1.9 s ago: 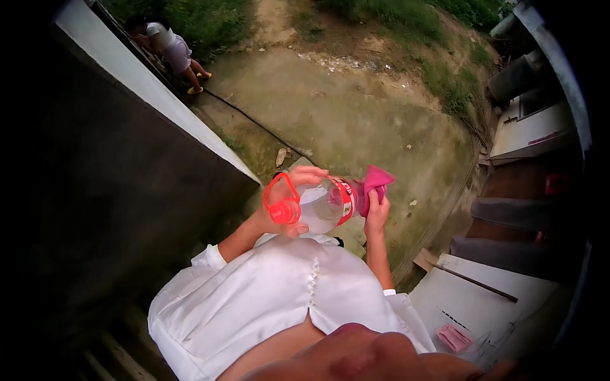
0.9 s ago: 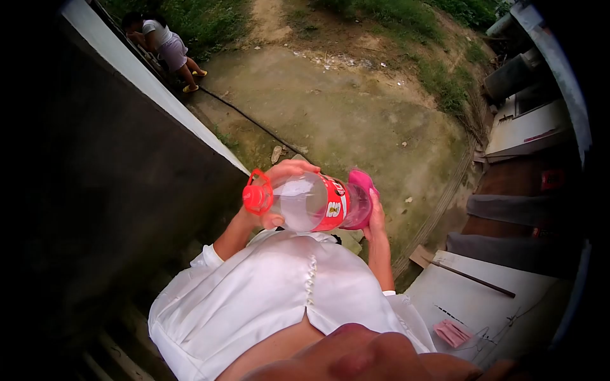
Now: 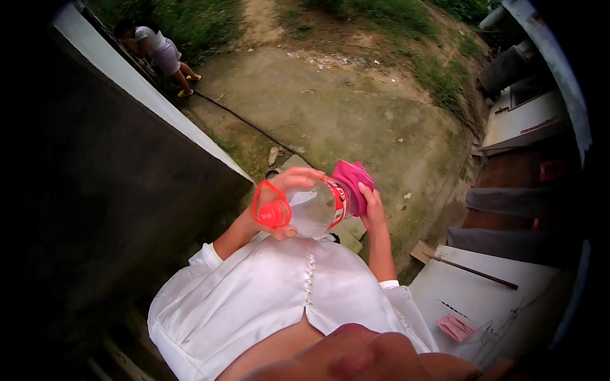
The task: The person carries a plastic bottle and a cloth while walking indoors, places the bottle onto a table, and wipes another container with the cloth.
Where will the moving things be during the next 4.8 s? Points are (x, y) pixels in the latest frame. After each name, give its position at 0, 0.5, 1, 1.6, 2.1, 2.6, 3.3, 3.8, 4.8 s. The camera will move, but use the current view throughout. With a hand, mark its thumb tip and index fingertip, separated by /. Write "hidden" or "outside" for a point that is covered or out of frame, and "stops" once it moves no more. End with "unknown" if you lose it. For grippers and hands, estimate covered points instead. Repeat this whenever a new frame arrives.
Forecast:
clear plastic bottle with red cap and label: (313, 207) (306, 180) (310, 192) (313, 194) (325, 191) (332, 205) (221, 279) (209, 263) (289, 194)
magenta cloth: (354, 182) (378, 185) (359, 191) (359, 185) (360, 190) (367, 190) (401, 195) (400, 199) (338, 173)
left hand: (295, 236)/(314, 187) (304, 203)/(305, 159) (316, 210)/(320, 172) (319, 211)/(323, 175) (327, 204)/(328, 169) (330, 227)/(349, 174) (207, 286)/(267, 317) (184, 251)/(220, 273) (266, 214)/(285, 172)
right hand: (361, 182)/(352, 179) (383, 183)/(372, 180) (373, 178)/(359, 177) (369, 177)/(362, 170) (364, 184)/(358, 176) (371, 187)/(367, 178) (385, 214)/(374, 207) (401, 214)/(388, 204) (337, 181)/(329, 181)

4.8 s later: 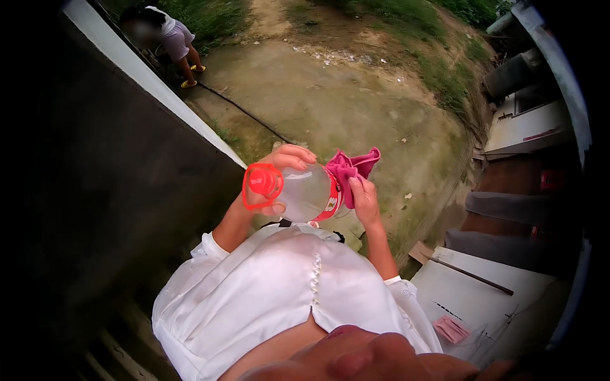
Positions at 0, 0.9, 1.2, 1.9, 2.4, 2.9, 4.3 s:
clear plastic bottle with red cap and label: (307, 191) (310, 169) (312, 169) (312, 169) (314, 169) (312, 162) (306, 163)
magenta cloth: (350, 170) (377, 188) (379, 181) (381, 176) (380, 178) (375, 184) (363, 180)
left hand: (283, 212)/(303, 168) (246, 151)/(258, 138) (245, 150)/(260, 140) (249, 146)/(268, 142) (250, 143)/(268, 141) (249, 134)/(265, 127) (265, 164)/(273, 142)
right hand: (349, 179)/(340, 179) (384, 177)/(366, 160) (386, 177)/(372, 160) (383, 174)/(371, 158) (383, 175)/(374, 160) (383, 178)/(374, 165) (374, 177)/(365, 170)

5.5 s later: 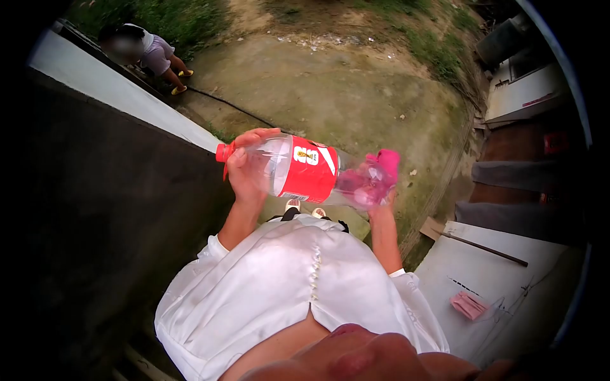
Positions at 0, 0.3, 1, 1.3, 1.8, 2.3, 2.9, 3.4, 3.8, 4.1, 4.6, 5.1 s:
clear plastic bottle with red cap and label: (313, 171) (298, 158) (317, 179) (316, 179) (319, 182) (302, 169) (320, 183) (314, 184) (305, 180) (307, 185) stops
magenta cloth: (381, 171) (363, 198) (367, 183) (375, 181) (386, 177) (388, 191) (375, 188) (380, 174) (381, 184) (379, 188) (357, 195) (324, 190)
left hand: (242, 153)/(258, 139) (234, 158)/(243, 140) (262, 170)/(274, 154) (258, 166)/(270, 150) (252, 165)/(267, 149) (253, 165)/(259, 149) (263, 173)/(274, 156) (254, 169)/(269, 156) (240, 169)/(253, 155) (242, 170)/(255, 156) (240, 169)/(256, 155) (299, 191)/(303, 178)
right hand: (387, 166)/(371, 158) (382, 178)/(367, 174) (377, 166)/(359, 160) (378, 175)/(362, 166) (390, 172)/(373, 162) (398, 182)/(386, 172) (385, 176)/(366, 167) (384, 162)/(364, 159) (387, 175)/(372, 163) (381, 178)/(367, 169) (378, 188)/(362, 179) (333, 188)/(332, 171)

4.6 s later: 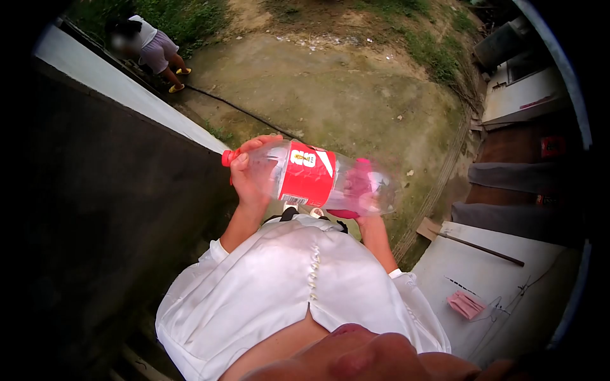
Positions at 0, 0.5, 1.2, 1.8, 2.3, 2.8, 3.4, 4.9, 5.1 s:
clear plastic bottle with red cap and label: (311, 175) (308, 177) (319, 182) (320, 193) (312, 196) (311, 198) (307, 199) (320, 194) (315, 193)
magenta cloth: (357, 188) (326, 180) (365, 192) (368, 180) (357, 185) (351, 178) (356, 195) (359, 198) (365, 192)
left hand: (242, 157)/(258, 144) (302, 180)/(306, 167) (267, 176)/(278, 160) (311, 193)/(316, 182) (294, 200)/(298, 185) (309, 201)/(313, 189) (273, 192)/(282, 178) (281, 194)/(285, 178) (279, 195)/(284, 179)
right hand: (378, 181)/(362, 172) (335, 177)/(334, 161) (368, 177)/(354, 172) (367, 178)/(355, 167) (361, 177)/(347, 176) (353, 173)/(352, 162) (366, 180)/(348, 179) (374, 180)/(360, 179) (378, 175)/(364, 174)

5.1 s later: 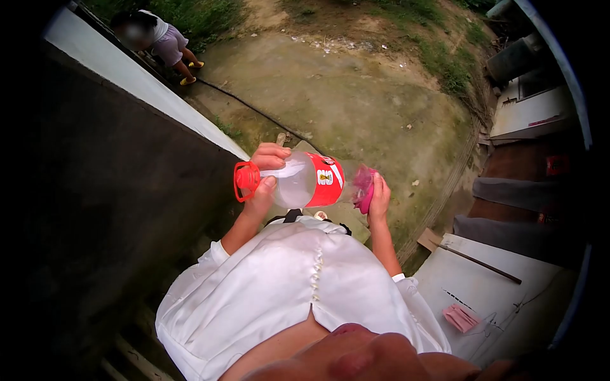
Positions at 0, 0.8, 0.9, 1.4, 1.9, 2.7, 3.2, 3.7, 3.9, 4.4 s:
clear plastic bottle with red cap and label: (311, 180) (309, 177) (309, 180) (289, 186) (277, 147) (365, 126) (354, 92) (349, 86) (351, 84) (370, 74)
magenta cloth: (364, 190) (363, 190) (372, 191) (326, 166) (335, 175) (383, 149) (377, 137) (344, 86) (353, 95) (370, 66)
left hand: (275, 180)/(280, 165) (272, 178)/(277, 161) (273, 183)/(277, 166) (284, 192)/(289, 176) (246, 152)/(247, 139) (353, 121)/(357, 116) (348, 92)/(348, 85) (350, 89)/(349, 80) (347, 84)/(345, 77) (371, 69)/(368, 66)
right hand: (378, 173)/(364, 172) (376, 171)/(365, 177) (389, 172)/(375, 176) (332, 159)/(330, 160) (344, 157)/(333, 160) (390, 141)/(382, 138) (383, 130)/(378, 128) (347, 85)/(342, 86) (353, 90)/(350, 94) (373, 65)/(372, 63)

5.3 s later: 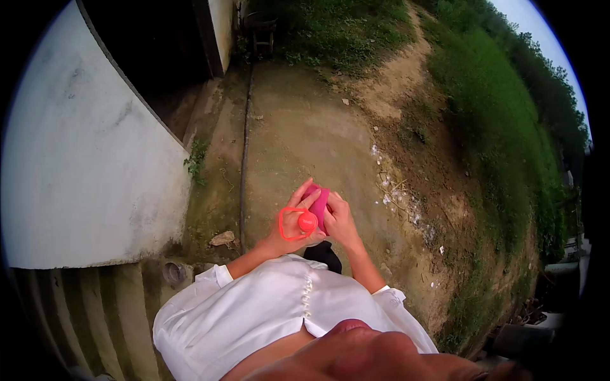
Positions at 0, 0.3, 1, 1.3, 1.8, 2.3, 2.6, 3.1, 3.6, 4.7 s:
clear plastic bottle with red cap and label: (311, 227) (318, 186) (355, 121) (333, 112) (262, 76) (223, 67) (225, 46) (223, 18) (195, 17) (142, 20)
magenta cloth: (319, 203) (322, 158) (344, 110) (319, 107) (261, 65) (246, 71) (225, 50) (220, 24) (210, 26) (143, 23)
left hand: (325, 232)/(318, 191) (322, 167)/(307, 146) (363, 116)/(347, 95) (341, 109)/(326, 90) (267, 68)/(252, 60) (221, 64)/(213, 67) (228, 42)/(215, 39) (225, 15)/(213, 16) (196, 14)/(187, 15) (142, 20)/(135, 22)
right hand: (320, 204)/(316, 198) (325, 165)/(320, 159) (348, 111)/(342, 112) (322, 108)/(317, 109) (262, 66)/(256, 67) (243, 64)/(239, 71) (220, 47)/(217, 50) (223, 23)/(219, 25) (208, 20)/(205, 25) (143, 23)/(140, 26)

